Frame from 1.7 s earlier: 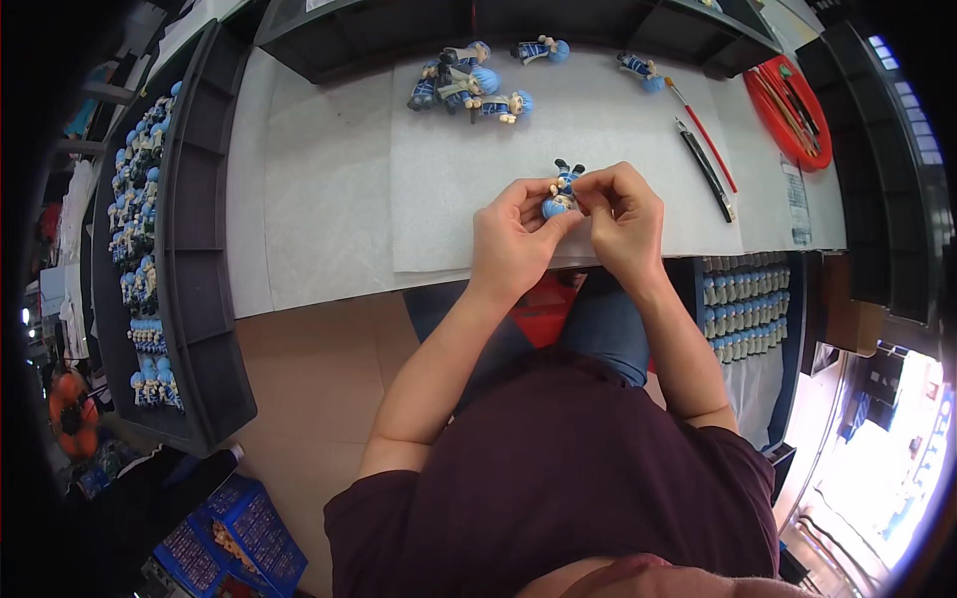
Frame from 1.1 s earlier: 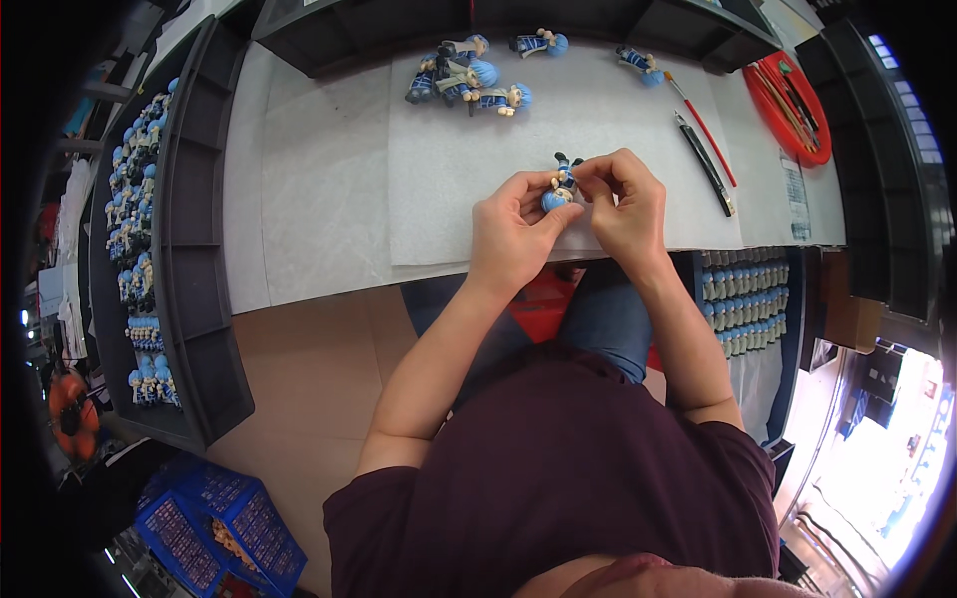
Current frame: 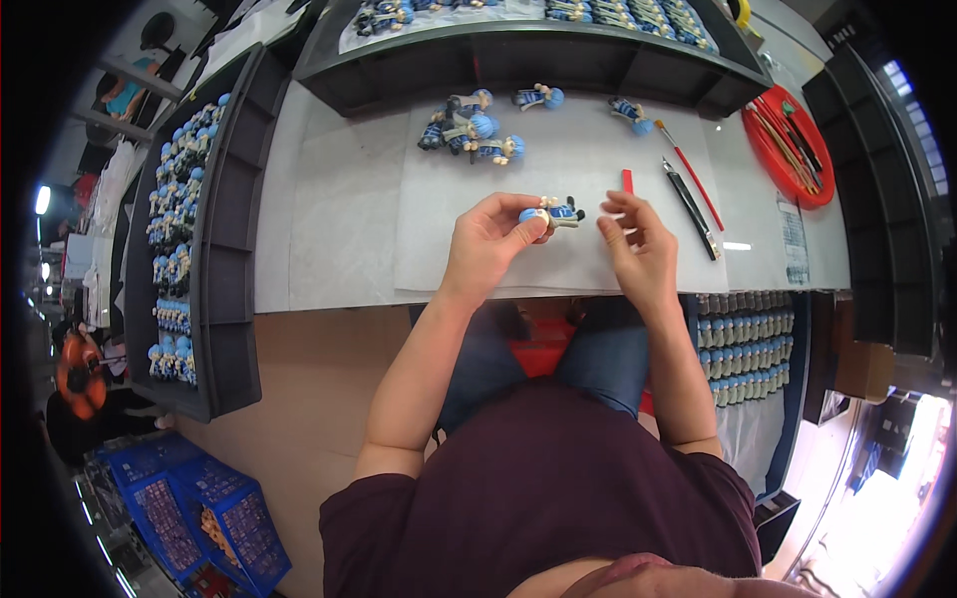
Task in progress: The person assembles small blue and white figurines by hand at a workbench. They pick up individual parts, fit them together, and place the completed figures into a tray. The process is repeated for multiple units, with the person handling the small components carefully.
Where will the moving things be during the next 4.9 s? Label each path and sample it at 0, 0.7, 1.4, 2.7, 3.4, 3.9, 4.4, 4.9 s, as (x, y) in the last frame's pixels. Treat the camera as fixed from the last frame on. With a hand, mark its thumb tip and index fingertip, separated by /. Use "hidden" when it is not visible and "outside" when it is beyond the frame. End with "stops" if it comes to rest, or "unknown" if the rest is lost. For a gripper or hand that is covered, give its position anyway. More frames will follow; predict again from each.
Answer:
black utility knife: (691, 208) (634, 209) (599, 233) hidden (590, 231) stops
left hand: (540, 219)/(539, 201) (563, 241)/(544, 226) stops
right hand: (602, 221)/(612, 195) (628, 223)/(632, 192) (577, 232)/(582, 232) unknown

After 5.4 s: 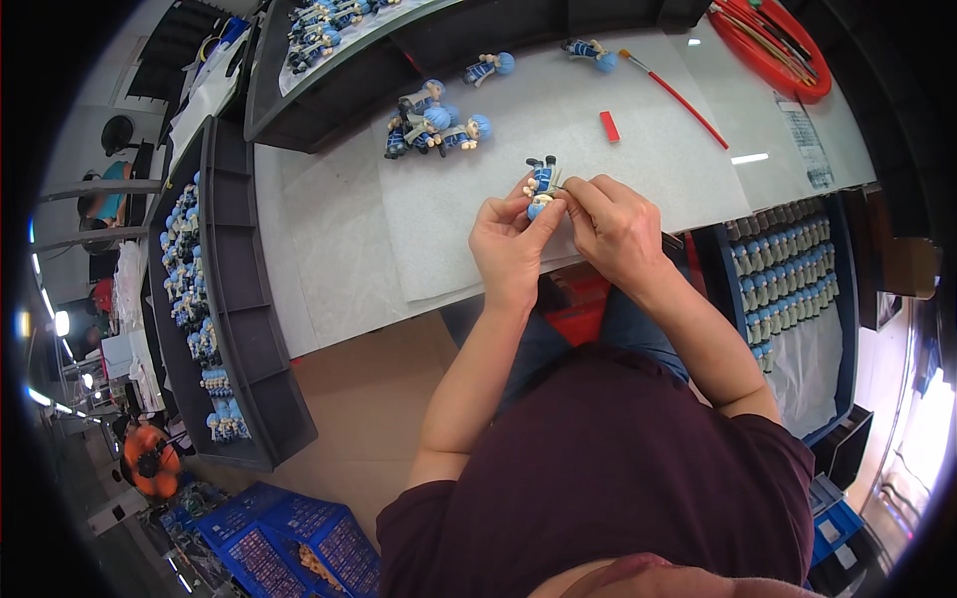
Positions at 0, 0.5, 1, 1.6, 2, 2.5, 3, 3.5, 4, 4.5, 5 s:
blue-haired figurine: (540, 188) (541, 187) (544, 188) (537, 188) (524, 183) (522, 187) (528, 191) (531, 184) (535, 185) (747, 217) (766, 355)
black utility knife: (571, 193) (571, 191) (596, 183) (694, 136) stops
left hand: (556, 207)/(527, 200) (556, 207)/(530, 200) (555, 209)/(530, 203) (507, 189)/(513, 172) (485, 178)/(496, 154) (485, 177)/(498, 151) (495, 177)/(503, 159) (503, 185)/(505, 159) (506, 185)/(503, 157) (542, 186)/(545, 174) (537, 187)/(538, 174)
right hand: (567, 196)/(576, 195) (571, 193)/(570, 186) (578, 178)/(582, 169) (580, 165)/(570, 156) (555, 205)/(555, 182) (550, 218)/(553, 196) (555, 211)/(556, 190) (563, 203)/(568, 171) (558, 206)/(564, 172) (750, 240)/(767, 223) (768, 359)/(775, 355)

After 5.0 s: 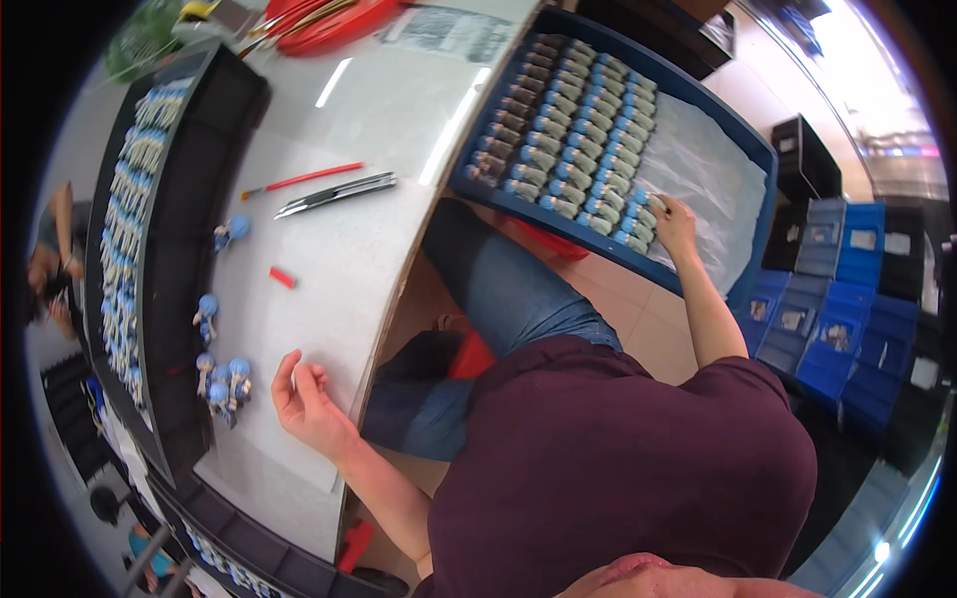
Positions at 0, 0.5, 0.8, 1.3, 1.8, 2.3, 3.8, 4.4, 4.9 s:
blue-haired figurine: (241, 381) (242, 384) (243, 386) (285, 392) (284, 392) (288, 388) (288, 387) (287, 386) (281, 395)
left hand: (298, 368)/(291, 358) (264, 370)/(241, 360) (262, 372)/(229, 358) (266, 399)/(260, 373) (271, 396)/(264, 373) (275, 394)/(267, 370) (275, 390)/(268, 369) (281, 389)/(268, 368) (275, 402)/(263, 382)
right hand: (655, 206)/(659, 195) (638, 137)/(638, 117) (397, 267)/(372, 250) (302, 380)/(292, 368) (306, 390)/(295, 369) (316, 389)/(290, 360) (318, 394)/(296, 363) (318, 394)/(294, 365) (313, 388)/(275, 355)

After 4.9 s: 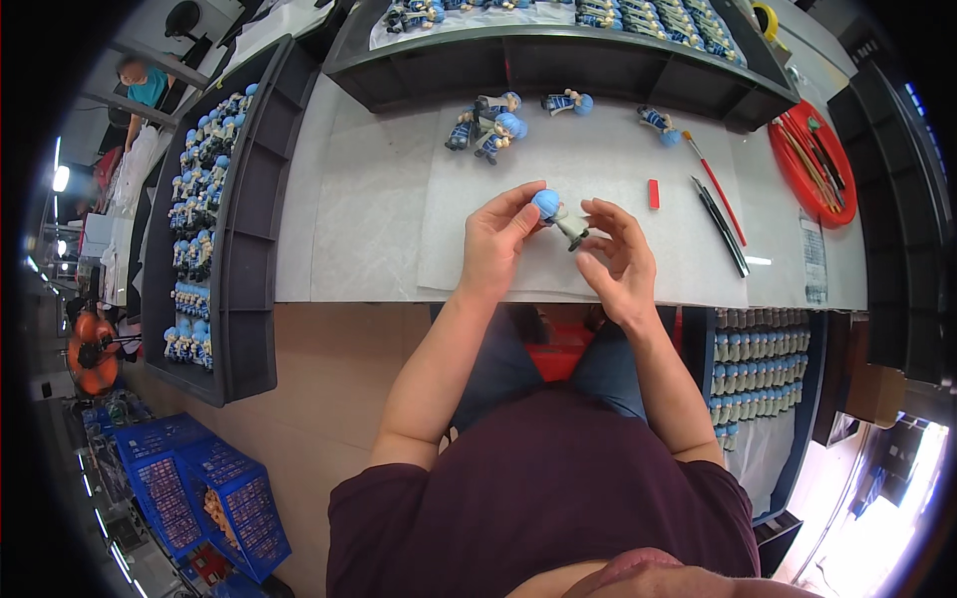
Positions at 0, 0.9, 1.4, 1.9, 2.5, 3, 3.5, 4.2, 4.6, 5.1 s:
blue-haired figurine: (559, 217) (567, 223) (560, 222) (558, 225) (558, 226) (558, 228) (570, 216) (196, 277) hidden hidden
left hand: (533, 206)/(542, 185) (538, 207)/(549, 184) (538, 205)/(553, 184) (542, 202)/(557, 188) (544, 202)/(560, 191) (545, 203)/(561, 193) (571, 227)/(573, 194) (210, 282)/(199, 271) (241, 285)/(239, 271) (199, 280)/(192, 268)
right hand: (573, 250)/(597, 203) (563, 257)/(583, 215) (579, 238)/(572, 219) (557, 258)/(568, 223) (554, 261)/(568, 226) (552, 267)/(567, 227) (559, 263)/(581, 227) (574, 254)/(588, 219) (581, 255)/(592, 225) (557, 246)/(561, 216)

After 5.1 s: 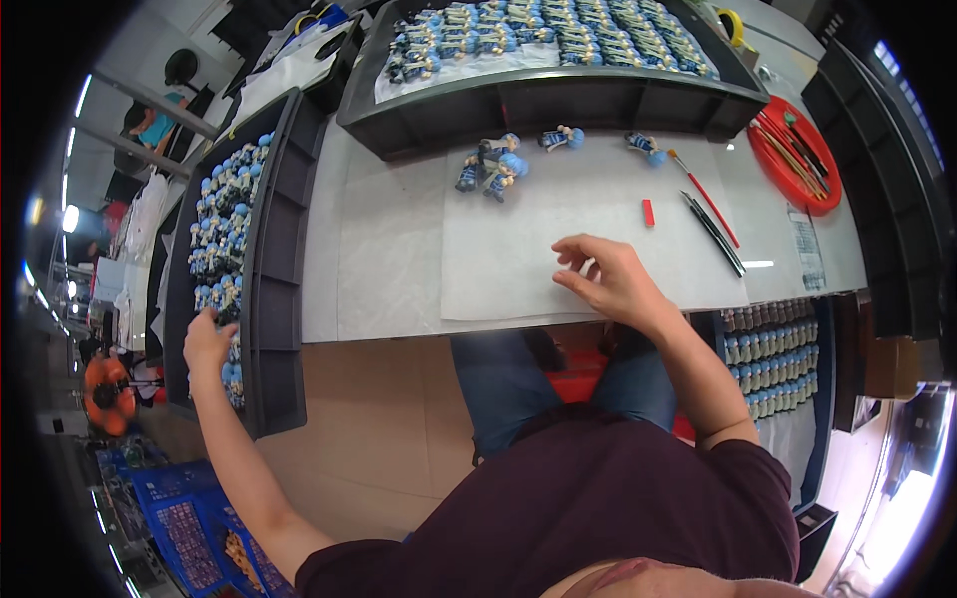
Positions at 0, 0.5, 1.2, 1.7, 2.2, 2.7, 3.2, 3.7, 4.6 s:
blue-haired figurine: (646, 148) (623, 153) (568, 251) (568, 252) (570, 252) (578, 246) (601, 267) (747, 313) (755, 431)
blue-haired figurine: (504, 172) (504, 172) (504, 172) (504, 172) (504, 172) (504, 172) (504, 172) (493, 163) (549, 235)
black utility knife: (715, 232) (715, 232) (704, 215) stops
left hand: (225, 324)/(217, 313) (448, 272)/(449, 256) (546, 226)/(559, 215) (549, 229)/(562, 217) (547, 227)/(563, 219) (556, 240)/(559, 214) (582, 272)/(594, 240) (498, 171)/(488, 146) (544, 220)/(552, 195)
right hand: (565, 270)/(565, 243) (628, 171)/(628, 141) (713, 230)/(711, 208) (655, 226)/(651, 210) (590, 259)/(583, 241) (583, 274)/(612, 229) (606, 283)/(613, 252) (748, 326)/(760, 310) (757, 435)/(758, 435)

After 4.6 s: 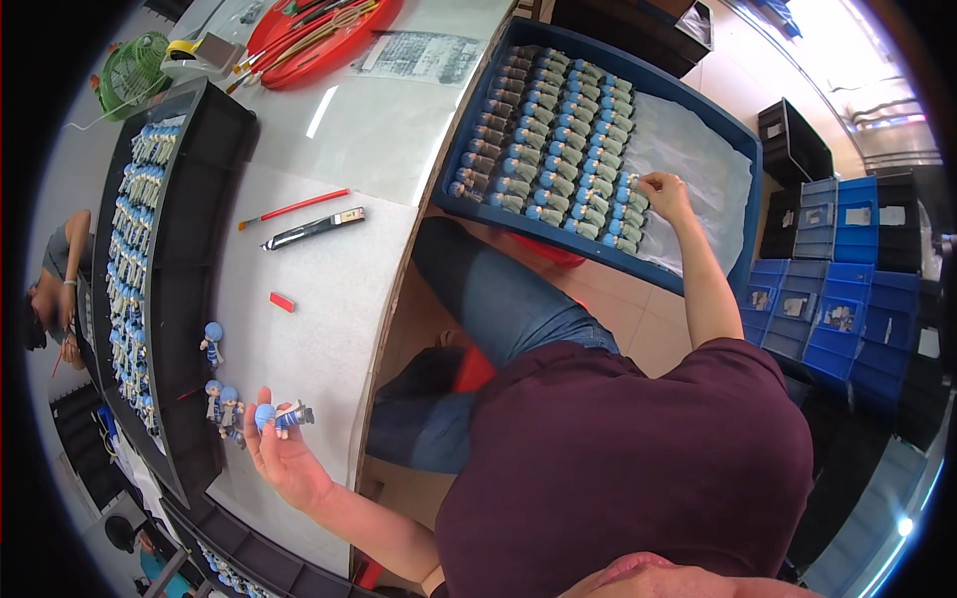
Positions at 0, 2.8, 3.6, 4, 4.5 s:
blue-haired figurine: (281, 417) (332, 407) (328, 402) (398, 266) (666, 139)
left hand: (263, 428)/(248, 401) (301, 420)/(300, 396) (314, 422)/(293, 399) (241, 394)/(220, 389) (208, 394)/(198, 395)
right hand: (639, 183)/(642, 180) (339, 391)/(337, 393) (356, 403)/(328, 374) (406, 278)/(386, 254) (664, 147)/(670, 136)

